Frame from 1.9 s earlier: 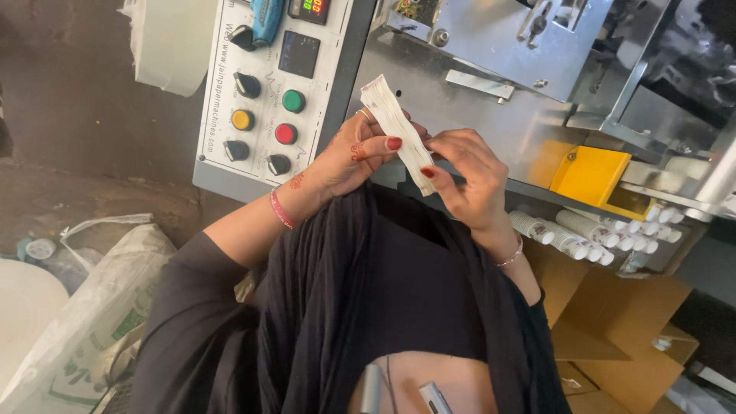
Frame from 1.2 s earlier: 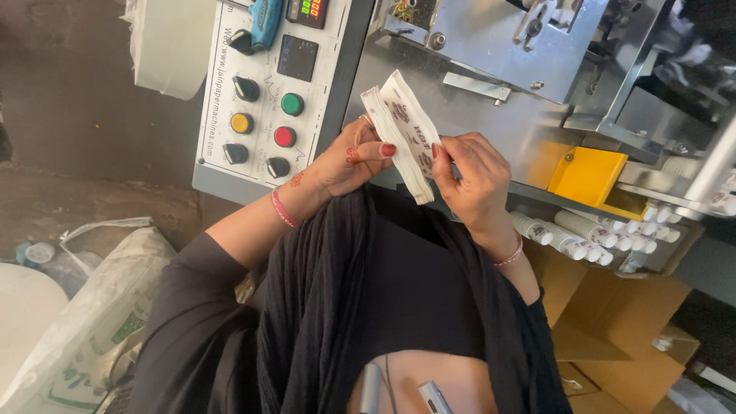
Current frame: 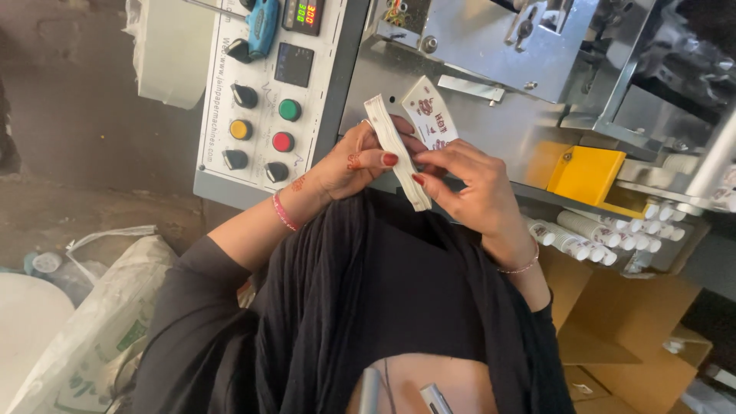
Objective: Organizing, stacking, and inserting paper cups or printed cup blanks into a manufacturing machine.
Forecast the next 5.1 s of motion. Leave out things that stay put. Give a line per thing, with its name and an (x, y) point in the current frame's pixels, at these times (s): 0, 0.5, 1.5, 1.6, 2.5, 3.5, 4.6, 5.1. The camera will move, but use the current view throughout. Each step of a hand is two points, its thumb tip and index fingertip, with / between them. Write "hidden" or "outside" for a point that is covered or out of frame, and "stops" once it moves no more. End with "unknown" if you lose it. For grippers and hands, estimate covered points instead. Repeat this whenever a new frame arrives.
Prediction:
small stack of printed cup blanks: hidden hidden hidden hidden hidden hidden (469, 147) (496, 148)
left hand: (394, 159)/(410, 130) (393, 166)/(408, 132) (393, 165)/(405, 125) (392, 162)/(405, 125) (391, 154)/(404, 123) (398, 169)/(405, 132) (387, 143)/(396, 128) (386, 141)/(392, 123)
right hand: (418, 180)/(420, 159) (416, 183)/(416, 167) (426, 169)/(429, 156) (427, 166)/(430, 152) (420, 170)/(434, 144) (419, 173)/(428, 148) (486, 158)/(484, 149) (500, 151)/(502, 147)

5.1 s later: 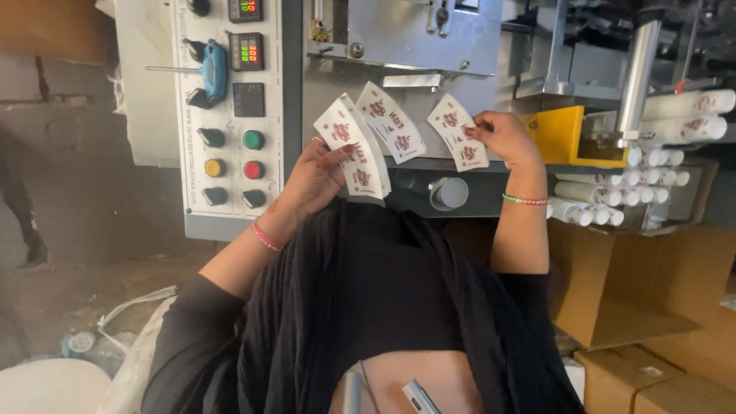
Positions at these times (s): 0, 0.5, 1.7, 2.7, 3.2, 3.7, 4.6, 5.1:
thick stack of printed cup blanks: (354, 147) (353, 143) (334, 137) (326, 148) stops
left hand: (346, 148)/(349, 131) (347, 140)/(348, 122) (333, 101)/(325, 86) outside outside outside outside outside
right hand: (464, 133)/(466, 130) (491, 77)/(487, 70) outside outside outside outside outside outside

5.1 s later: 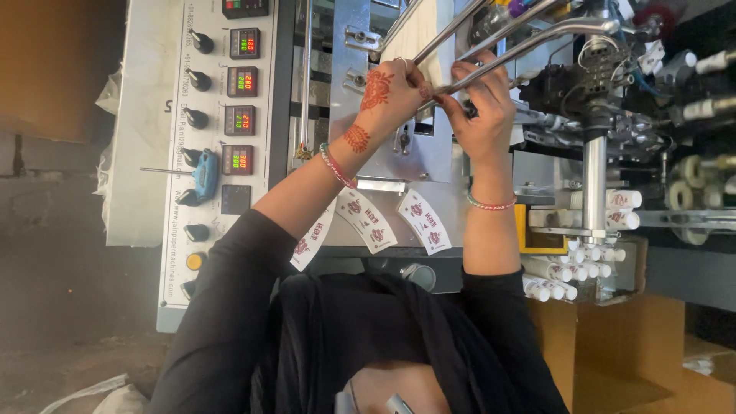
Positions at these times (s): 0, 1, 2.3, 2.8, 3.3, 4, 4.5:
single paper cup blank: hidden hidden hidden hidden hidden (326, 215) (306, 233)
left hand: (430, 86)/(419, 85) (439, 74)/(421, 83) (429, 82)/(414, 84) (456, 58)/(457, 65) (420, 178)/(382, 199) (310, 270)/(303, 273) (293, 281)/(287, 282)
right hand: (436, 93)/(456, 71) (447, 86)/(459, 52) (428, 86)/(457, 62) (476, 58)/(495, 59) (557, 74)/(558, 62) (456, 214)/(454, 208) (369, 257)/(387, 232)

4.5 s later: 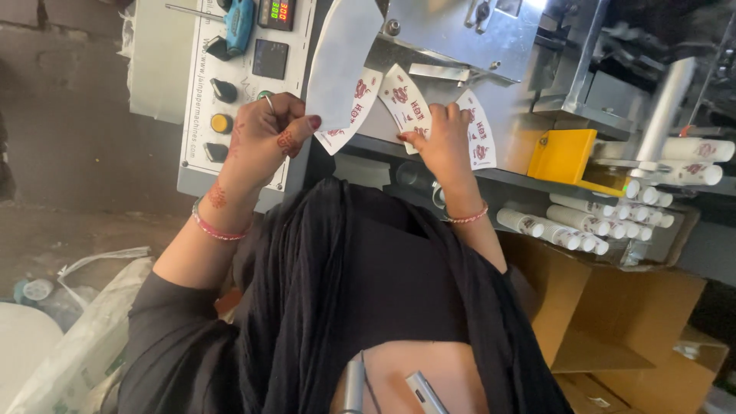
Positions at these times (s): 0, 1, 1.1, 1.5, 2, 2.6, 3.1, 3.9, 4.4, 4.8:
thin stack of printed cup blanks: (406, 106) (428, 111) (431, 107) (448, 108) stops
small stack of printed cup blanks: (477, 130) (470, 132) (471, 128) (476, 132) (470, 134) (484, 137) (431, 107) (417, 121) (413, 119) (400, 119)
single paper cup blank: (342, 60) (419, 110) (421, 106) hidden hidden hidden hidden hidden hidden hidden
few printed cup blanks: hidden hidden hidden hidden hidden hidden hidden hidden (422, 99) (431, 81)
left hand: (316, 120)/(309, 123) (403, 161)/(401, 159) (406, 159)/(404, 158) (446, 121)/(445, 110) (458, 132)/(462, 104) (459, 128)/(473, 115) (438, 125)/(444, 97) (424, 135)/(427, 103) (418, 128)/(422, 98) (407, 119)/(412, 90)
right hand: (403, 136)/(432, 108) (472, 152)/(497, 136) (467, 151)/(497, 128) (471, 152)/(492, 142) (482, 148)/(490, 136) (486, 145)/(496, 139) (447, 131)/(455, 112) (428, 164)/(437, 123) (444, 132)/(445, 122) (455, 117)/(454, 113)

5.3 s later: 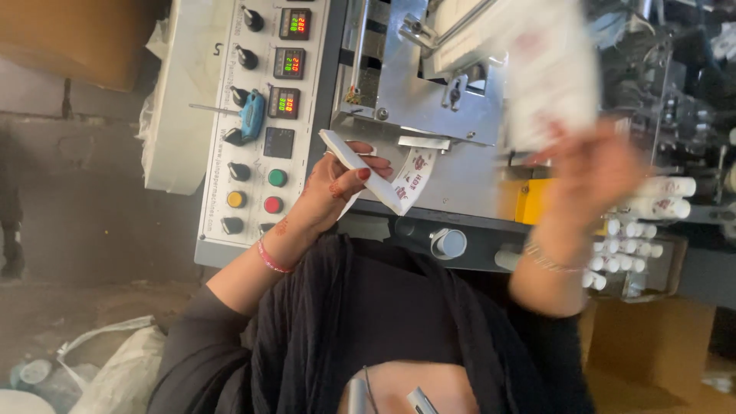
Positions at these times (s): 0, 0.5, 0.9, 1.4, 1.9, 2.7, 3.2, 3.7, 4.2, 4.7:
thin stack of printed cup blanks: (413, 178) (413, 178) (413, 178) (413, 178) (413, 178) (425, 183) (420, 188) (449, 120) (470, 77) hidden
small stack of printed cup blanks: (362, 173) (353, 174) (353, 180) (361, 180) (493, 182) (479, 182) (481, 191) stops
left hand: (365, 172)/(368, 149) (356, 171)/(357, 151) (357, 177)/(358, 157) (366, 177)/(367, 161) (377, 198)/(372, 193) (410, 199)/(406, 195) (394, 160)/(392, 148) (426, 129)/(429, 110) (403, 102)/(398, 95) (349, 121)/(347, 117)

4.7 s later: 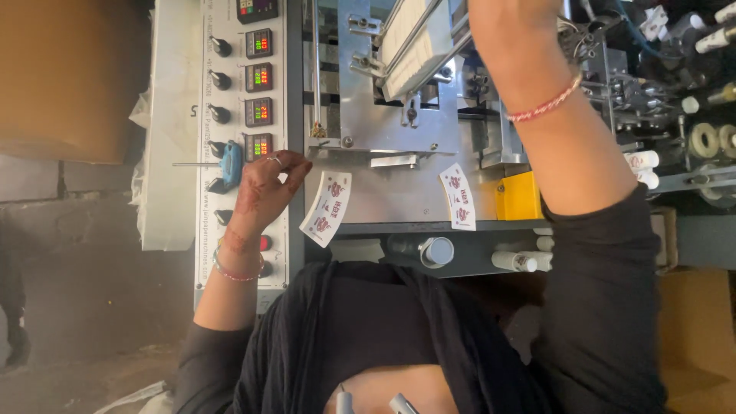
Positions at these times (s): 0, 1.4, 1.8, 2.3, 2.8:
thick stack of printed cup blanks: (329, 207) (316, 223) (335, 233) (440, 233) (510, 252)
left hand: (308, 165)/(306, 162) (299, 219)/(296, 219) (314, 217)/(317, 226) (416, 229)/(420, 224) (408, 228)/(411, 225)
right hand: (434, 33)/(446, 28) (335, 242)/(327, 225) (348, 252)/(339, 246) (468, 256)/(462, 246) (499, 267)/(497, 260)

